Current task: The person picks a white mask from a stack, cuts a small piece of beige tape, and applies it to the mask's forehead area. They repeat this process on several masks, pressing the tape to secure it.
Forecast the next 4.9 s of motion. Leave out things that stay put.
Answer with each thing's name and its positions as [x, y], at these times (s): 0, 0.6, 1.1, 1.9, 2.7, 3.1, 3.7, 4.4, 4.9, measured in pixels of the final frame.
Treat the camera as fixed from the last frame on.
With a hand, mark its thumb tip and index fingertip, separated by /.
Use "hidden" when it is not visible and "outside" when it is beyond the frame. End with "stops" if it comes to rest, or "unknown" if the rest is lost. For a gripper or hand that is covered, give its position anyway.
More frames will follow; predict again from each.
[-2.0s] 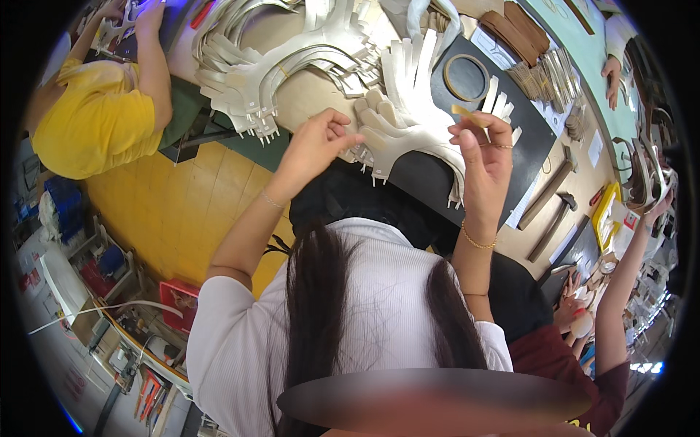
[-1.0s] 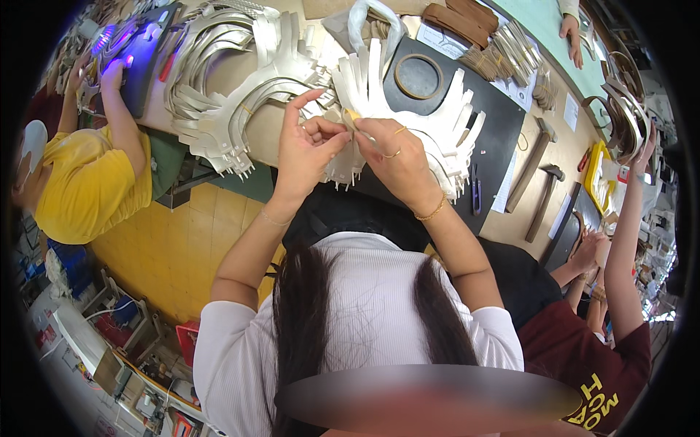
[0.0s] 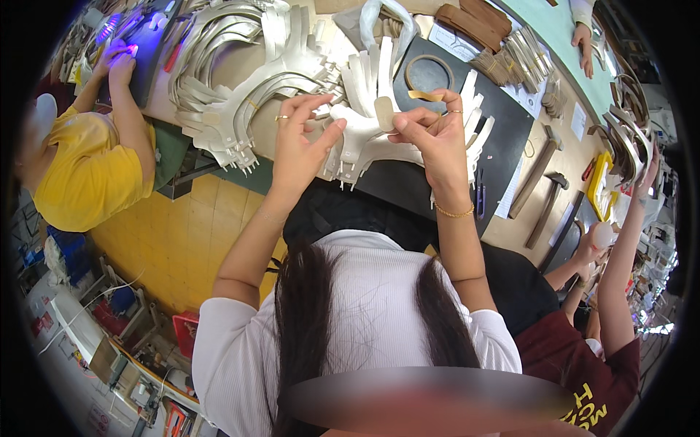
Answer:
small yellowish tape strip: [424, 96] [392, 124] [371, 141] [413, 137] [388, 146] [433, 129] [376, 138] [363, 143] [399, 151]
beige oval patch: [384, 113] [370, 116] [373, 127] [370, 120] [383, 149] [365, 128] [370, 128] [367, 127] [343, 100]
left hand: [340, 122]/[331, 99] [358, 113]/[364, 117] [365, 128]/[371, 132] [354, 115]/[359, 123] [379, 148]/[380, 145] [348, 125]/[353, 127] [352, 123]/[357, 127] [355, 127]/[356, 130] [323, 99]/[329, 103]
right hand: [398, 118]/[426, 94] [397, 127]/[400, 118] [377, 142]/[388, 132] [406, 150]/[428, 101] [393, 141]/[405, 86] [446, 137]/[491, 85] [377, 148]/[405, 83] [366, 151]/[395, 84] [402, 155]/[454, 80]

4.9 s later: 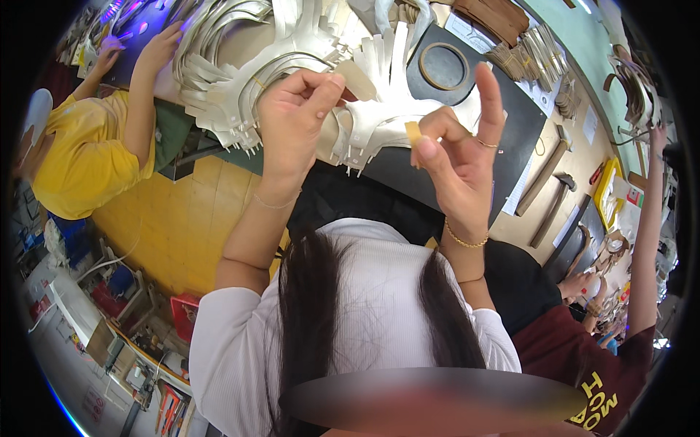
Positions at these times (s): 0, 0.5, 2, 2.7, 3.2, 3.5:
small yellowish tape strip: [413, 137] [384, 111] hidden [377, 116] [374, 118] [441, 15]
beige oval patch: [355, 81] [371, 96] [356, 99] [356, 100] [356, 108] [352, 112]
left hand: [335, 78]/[340, 84] [340, 89]/[345, 92] [344, 93]/[352, 97] [338, 91]/[348, 93] [342, 96]/[347, 100] [341, 101]/[345, 108]
right hand: [416, 141]/[474, 67] [402, 119]/[442, 55] [372, 111]/[373, 63] [388, 107]/[402, 57] [387, 111]/[396, 65] [420, 47]/[440, 1]

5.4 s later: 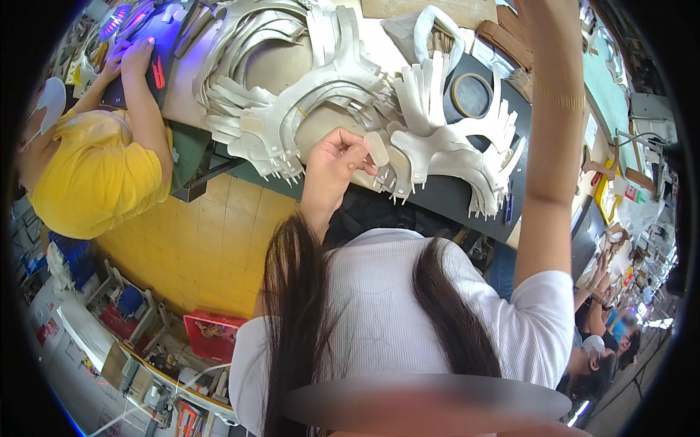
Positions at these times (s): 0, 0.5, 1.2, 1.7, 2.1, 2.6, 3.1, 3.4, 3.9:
small yellowish tape strip: hidden hidden hidden hidden [487, 126] [436, 182] [427, 179] stops
beige oval patch: [376, 149] [385, 162] [385, 133] [408, 137] [398, 154] [417, 149] [409, 148] stops
white branched mask piece: [440, 140] [440, 140] [440, 140] [440, 140] [440, 140] [451, 129] stops
glue bottle with orange cap and red label: hidden [608, 114] [481, 43] [498, 49] stops
left hand: [364, 142]/[364, 148] [374, 154]/[373, 157] [369, 132]/[367, 129] [389, 136]/[386, 139] [395, 142]/[386, 133] [396, 150]/[381, 133] [400, 155]/[401, 135] [403, 150]/[402, 138] [402, 149]/[402, 139]

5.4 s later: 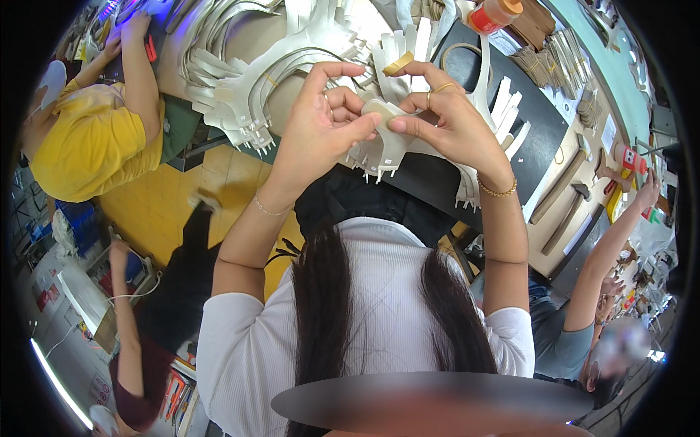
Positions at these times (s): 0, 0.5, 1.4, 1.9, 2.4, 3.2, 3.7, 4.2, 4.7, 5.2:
small yellowish tape strip: [398, 63] [400, 65] [445, 44] [571, 70] [570, 96] [503, 95] [421, 112] [433, 116] [448, 92] [450, 70]
beige oval patch: [380, 115] [381, 117] [396, 81] [382, 68] [183, 73] hidden hidden hidden hidden hidden
white branched mask piece: [422, 118] [422, 120] [443, 98] [441, 89] [299, 30] [279, 49] stops
beige oval patch: hidden hidden hidden hidden hidden hidden [372, 132] [374, 124] [407, 103] [411, 97]
white branched mask piece: hidden hidden [418, 138] [418, 138] [418, 138] [418, 138] [426, 126] [425, 133] [428, 148] [423, 147]
left hand: [379, 117]/[361, 73] [379, 121]/[359, 81] [399, 104]/[400, 105] [392, 103]/[393, 85] [216, 105]/[167, 73] [303, 112]/[277, 89] [370, 148]/[355, 117] [372, 137]/[355, 93] [396, 122]/[373, 57] [401, 119]/[379, 60]
right hand: [394, 127]/[405, 120] [394, 126]/[402, 119] [428, 92]/[425, 74] [538, 90]/[541, 61] [567, 108]/[595, 98] [498, 113]/[522, 86] [398, 149]/[399, 130] [404, 147]/[410, 131] [423, 130]/[432, 118] [424, 122]/[429, 119]

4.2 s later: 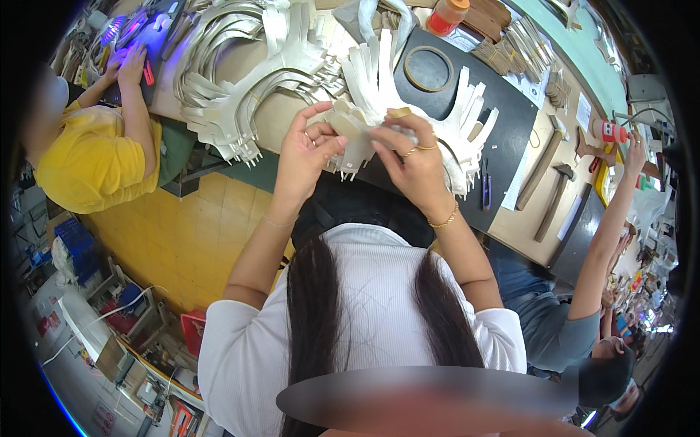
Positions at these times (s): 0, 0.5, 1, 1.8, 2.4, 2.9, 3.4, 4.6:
small yellowish tape strip: [399, 113] [403, 84] [403, 66] [409, 83] [386, 122] [360, 125] [359, 109] [349, 112]
beige oval patch: [348, 127] [369, 99] [372, 94] [376, 112] [315, 116] [335, 117] [325, 105] [346, 109]
white branched mask piece: [394, 129] [390, 132] [382, 129] [370, 122] [370, 122] [370, 122] [370, 122] [383, 123]
left hand: [346, 138]/[329, 102] [361, 116]/[337, 64] [366, 113]/[343, 66] [344, 124]/[336, 108] [307, 112]/[315, 117] [318, 113]/[326, 117] [316, 103]/[321, 104] [339, 114]/[352, 114]
right hand: [378, 145]/[379, 128] [387, 122]/[391, 108] [387, 114]/[390, 110] [392, 120]/[390, 114] [391, 121]/[400, 97] [367, 127]/[369, 99] [362, 107]/[351, 76] [361, 109]/[329, 78]

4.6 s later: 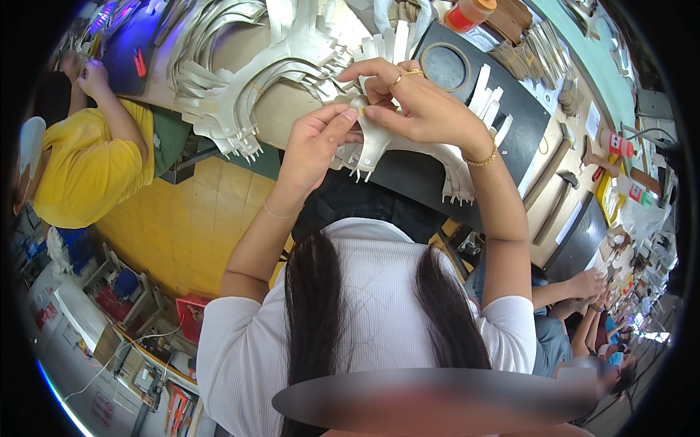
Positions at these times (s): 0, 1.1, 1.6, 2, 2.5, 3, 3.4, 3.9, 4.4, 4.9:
small yellowish tape strip: [362, 113] [384, 121] [389, 134] [372, 114] [392, 116] [370, 116] [461, 141] [459, 129] [441, 156] [388, 137]
beige oval patch: [357, 107] [351, 110] [348, 108] [353, 107] [349, 103] [356, 108] [339, 111] stops
white branched mask piece: [407, 141] [397, 148] [388, 138] [397, 142] [400, 137] [399, 141] [406, 130] [404, 123] [402, 124] [399, 130]
left hand: [349, 112]/[362, 112] [351, 108]/[364, 114] [347, 107]/[360, 111] [349, 108]/[362, 114] [346, 105]/[358, 110] [349, 110]/[361, 112] [343, 105]/[353, 109] [338, 108]/[347, 111] stops
right hand: [375, 110]/[342, 74] [396, 124]/[389, 66] [402, 135]/[414, 88] [380, 116]/[372, 73] [408, 121]/[419, 70] [386, 117]/[373, 79] [470, 141]/[442, 66] [467, 145]/[433, 81] [456, 154]/[434, 139] [434, 127]/[432, 127]

